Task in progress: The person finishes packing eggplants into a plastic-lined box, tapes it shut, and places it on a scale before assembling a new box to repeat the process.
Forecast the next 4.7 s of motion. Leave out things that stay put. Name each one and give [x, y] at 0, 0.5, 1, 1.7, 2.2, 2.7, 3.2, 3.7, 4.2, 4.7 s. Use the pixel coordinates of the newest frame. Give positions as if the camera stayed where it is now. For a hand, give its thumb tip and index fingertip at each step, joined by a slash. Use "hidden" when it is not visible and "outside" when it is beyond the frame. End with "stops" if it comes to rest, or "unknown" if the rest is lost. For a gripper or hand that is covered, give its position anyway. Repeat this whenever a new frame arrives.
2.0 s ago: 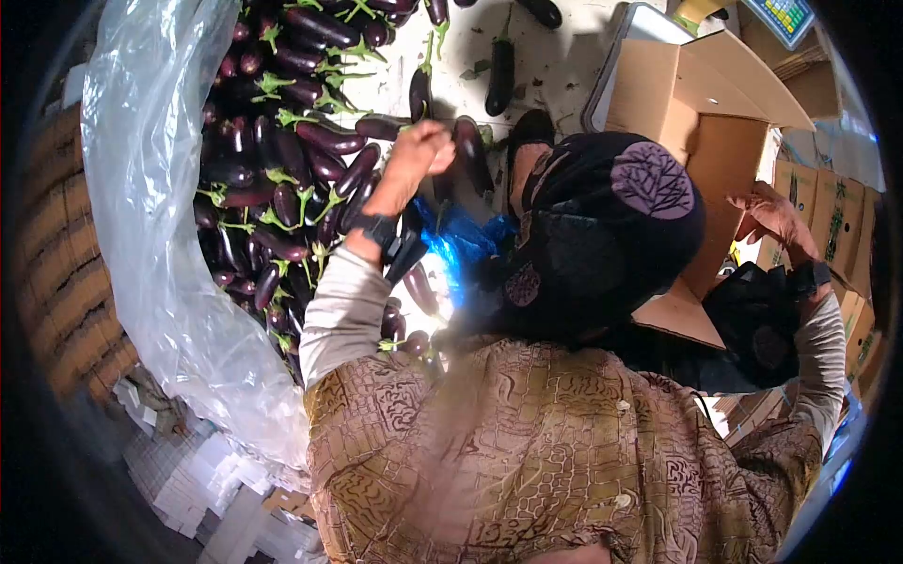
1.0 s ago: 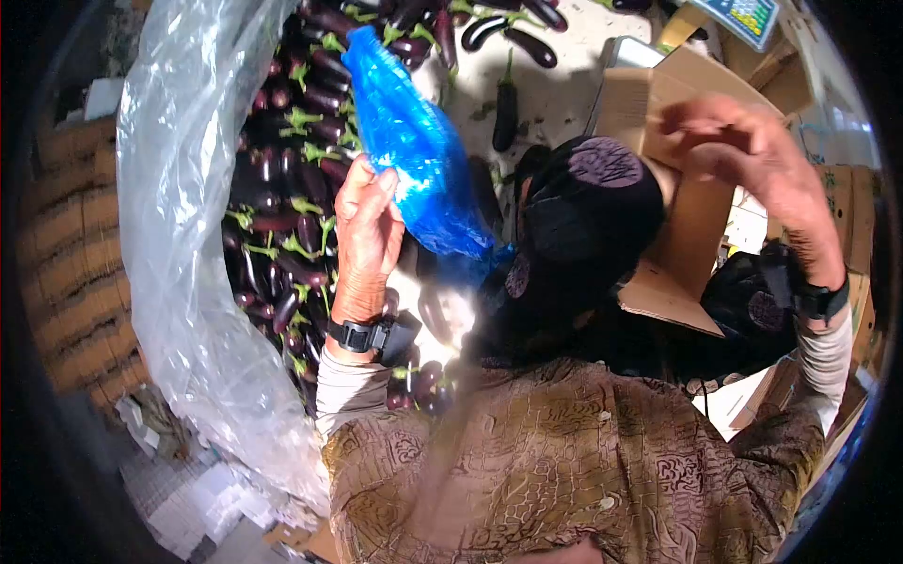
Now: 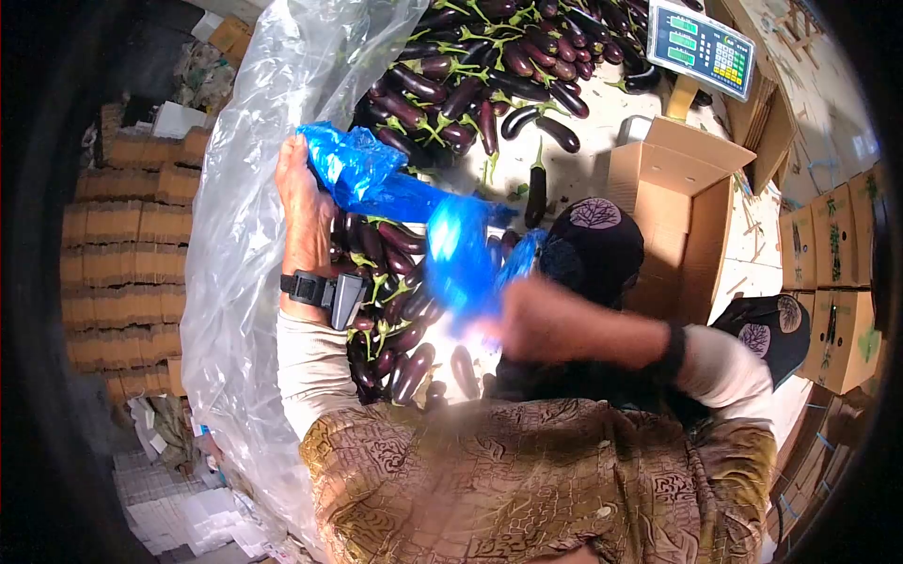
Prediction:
blue plastic liner bag: [388, 186] [452, 194] [384, 204] [793, 150] [843, 212] [835, 272] [826, 254] [781, 236] [771, 276] [754, 284]
crumpled blue plastic bag: [466, 268] [483, 357] stops
left hand: [299, 136]/[311, 130] [377, 138]/[394, 139] [356, 134]/[368, 143] [687, 113]/[682, 103] [821, 173]/[806, 155] [732, 258]/[731, 243] [777, 226]/[775, 177] [740, 128]/[736, 138] [763, 163]/[755, 176] [740, 169]/[737, 160]
right hand: [483, 342]/[474, 336] [480, 233]/[470, 222] [484, 360]/[466, 328] [834, 110]/[805, 83] unknown

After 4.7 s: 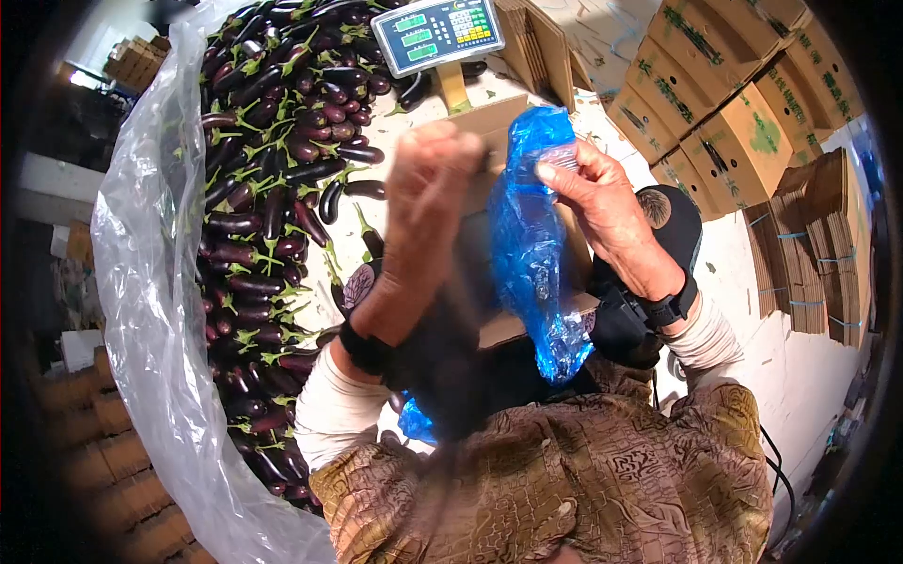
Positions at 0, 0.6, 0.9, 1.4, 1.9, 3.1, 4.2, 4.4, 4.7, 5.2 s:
blue plastic liner bag: [536, 240] [525, 223] [529, 210] [518, 219] [452, 218] [442, 184] [439, 165] [445, 178] [457, 197] [499, 175]
left hand: [465, 141]/[465, 131] [354, 164]/[365, 150] [269, 193]/[274, 186] [277, 188]/[285, 178] [331, 176]/[346, 178] [295, 181]/[304, 177] [307, 256]/[308, 251] [294, 249]/[294, 240] [383, 255]/[390, 218] [469, 227]/[460, 148]
right hand: [539, 170]/[531, 159] [697, 184]/[692, 173] [763, 186]/[758, 184] [771, 169]/[765, 155] [517, 157]/[511, 133] [532, 101]/[552, 105] [518, 166]/[500, 151] [542, 206]/[524, 195] [528, 196]/[531, 200] [564, 126]/[557, 137]

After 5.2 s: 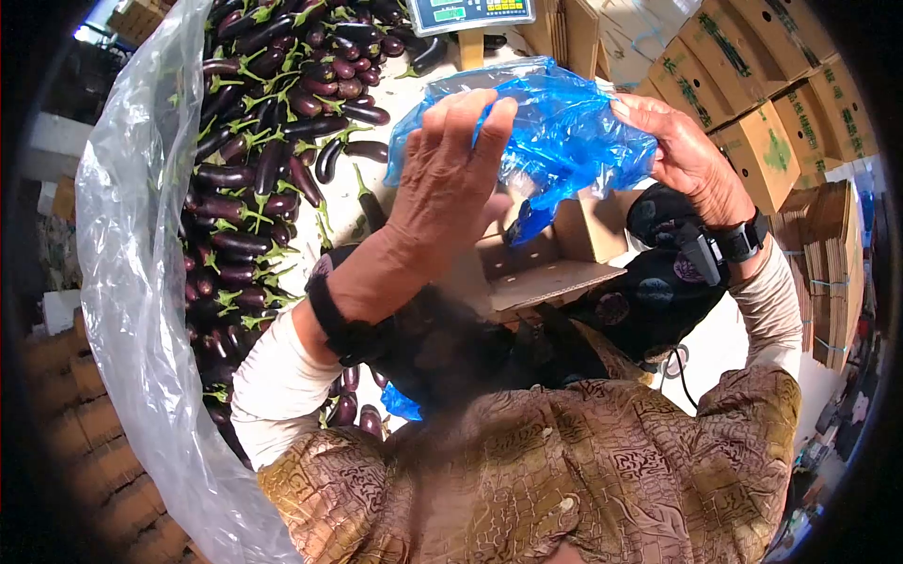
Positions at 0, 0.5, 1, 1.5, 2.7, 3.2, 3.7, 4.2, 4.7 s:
blue plastic liner bag: [543, 138] [568, 126] [586, 129] [541, 138] [524, 210] [537, 207] [546, 194] [549, 192] [548, 183]
left hand: [500, 190]/[513, 100] [542, 186]/[560, 129] [513, 133]/[510, 127] [478, 182]/[463, 173] [413, 316]/[414, 309] [441, 316]/[436, 309] [576, 146]/[591, 126] [562, 74]/[561, 74] [552, 54]/[555, 55]
right hand: [615, 100]/[604, 111] [639, 79]/[610, 78] [648, 110]/[650, 89] [565, 162]/[557, 106] [630, 302]/[620, 294] [618, 327]/[616, 319] [607, 196]/[631, 181] [636, 291]/[636, 284] [613, 224]/[615, 218]

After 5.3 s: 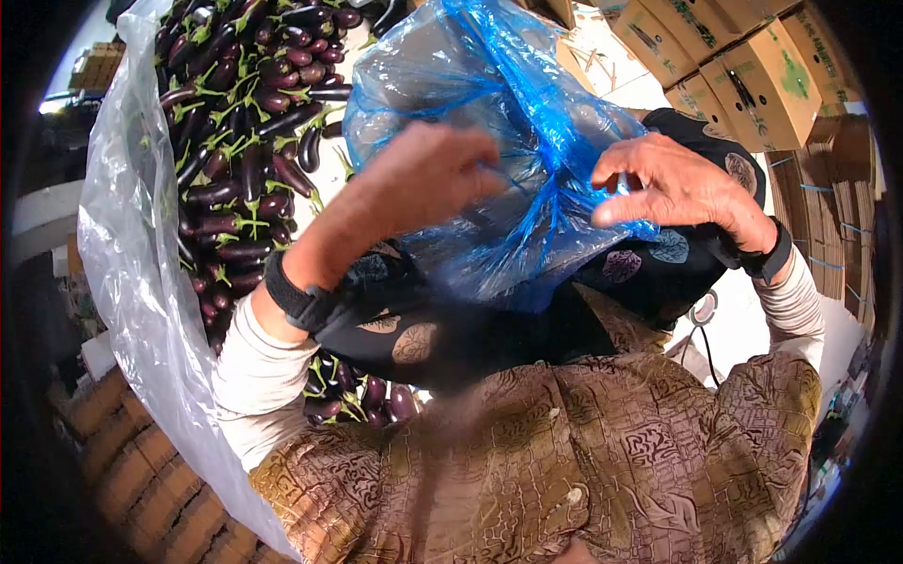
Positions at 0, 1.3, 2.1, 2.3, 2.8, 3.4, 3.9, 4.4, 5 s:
blue plastic liner bag: [501, 158] [496, 139] [462, 143] [443, 137] [465, 127] [468, 138] [451, 119] [458, 114] [491, 132]
left hand: [484, 177]/[485, 150] [367, 223]/[365, 213] [391, 146]/[407, 122] [463, 136]/[475, 123] [433, 68]/[438, 56] [441, 116]/[451, 85] [458, 136]/[461, 135] [452, 134]/[453, 131] [426, 148]/[424, 147]
right hand: [606, 223]/[613, 186] [630, 51]/[634, 55] [493, 212]/[471, 177] [518, 208]/[490, 191] [549, 209]/[545, 209] [514, 116]/[515, 113] [571, 84]/[557, 79] [556, 90]/[530, 64] [469, 119]/[473, 97]

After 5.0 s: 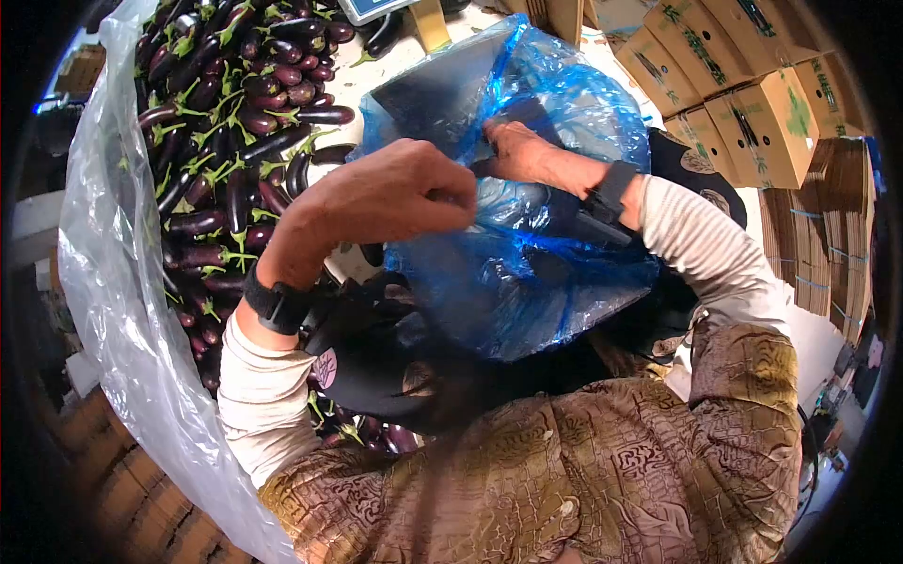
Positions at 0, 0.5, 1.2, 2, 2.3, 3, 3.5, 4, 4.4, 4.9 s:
blue plastic liner bag: [519, 197] [498, 194] [491, 183] [506, 138] [486, 170] stops
dark purple eggplant: hidden hidden hidden [250, 414] [250, 414] [249, 395] [243, 350] [283, 318] [440, 223] [544, 187]
left hand: [458, 225]/[453, 219] [408, 186]/[411, 183] [377, 308]/[375, 291] [355, 401]/[354, 397] [308, 408]/[306, 408] [252, 399]/[259, 391] [247, 390]/[266, 354] [279, 334]/[344, 296] [447, 315]/[415, 217] [433, 352]/[458, 287]
right hand: [482, 164]/[485, 138] [526, 187]/[521, 172] [530, 206]/[526, 208] [605, 182]/[594, 177] [558, 201]/[546, 195] [546, 239]/[524, 223] [399, 291]/[383, 270] [359, 226]/[284, 197] [523, 120]/[434, 111] [575, 122]/[516, 98]

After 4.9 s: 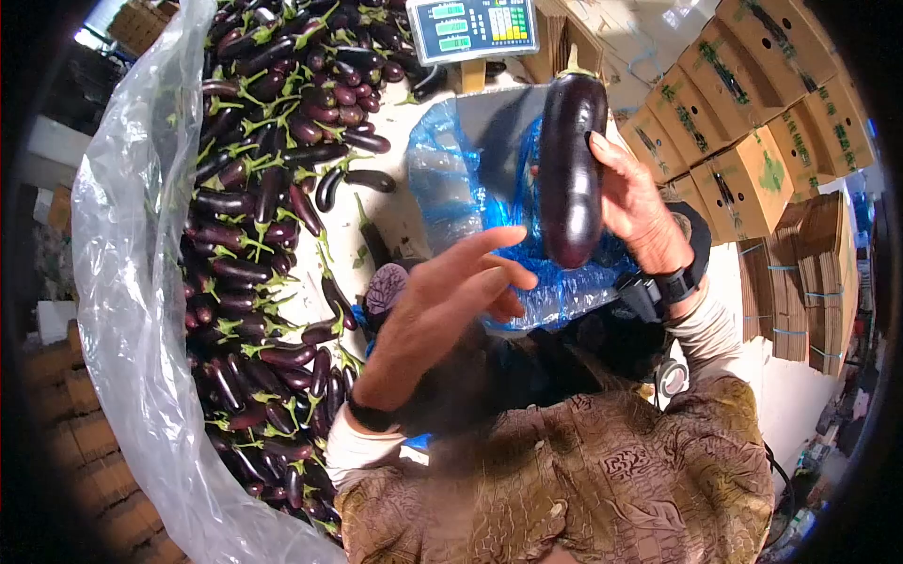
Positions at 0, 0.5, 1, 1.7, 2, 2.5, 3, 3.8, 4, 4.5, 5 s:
dark purple eggplant: [571, 169] [527, 224] hidden hidden hidden hidden hidden hidden hidden hidden hidden
dark purple eggplant: [206, 337] [206, 337] [206, 337] [206, 337] [207, 337] [256, 316] [309, 184] [534, 127] [543, 136] [544, 125] [525, 187]
left hand: [494, 261]/[509, 231] [325, 270]/[335, 259] [356, 347]/[359, 343] [281, 343]/[280, 342] [226, 326]/[234, 323] [275, 348]/[284, 335] [301, 333]/[359, 312] [521, 278]/[512, 244] [527, 290]/[534, 275] [537, 305]/[549, 273] [536, 308]/[554, 290]
right hand: [591, 137]/[554, 126] [506, 209]/[517, 202] [540, 235]/[532, 240] [528, 259]/[534, 246] [531, 284]/[545, 268] [452, 260]/[455, 248] [367, 198]/[343, 182] [543, 145]/[521, 108] [585, 143]/[528, 110] [552, 118]/[547, 107] [504, 186]/[535, 152]

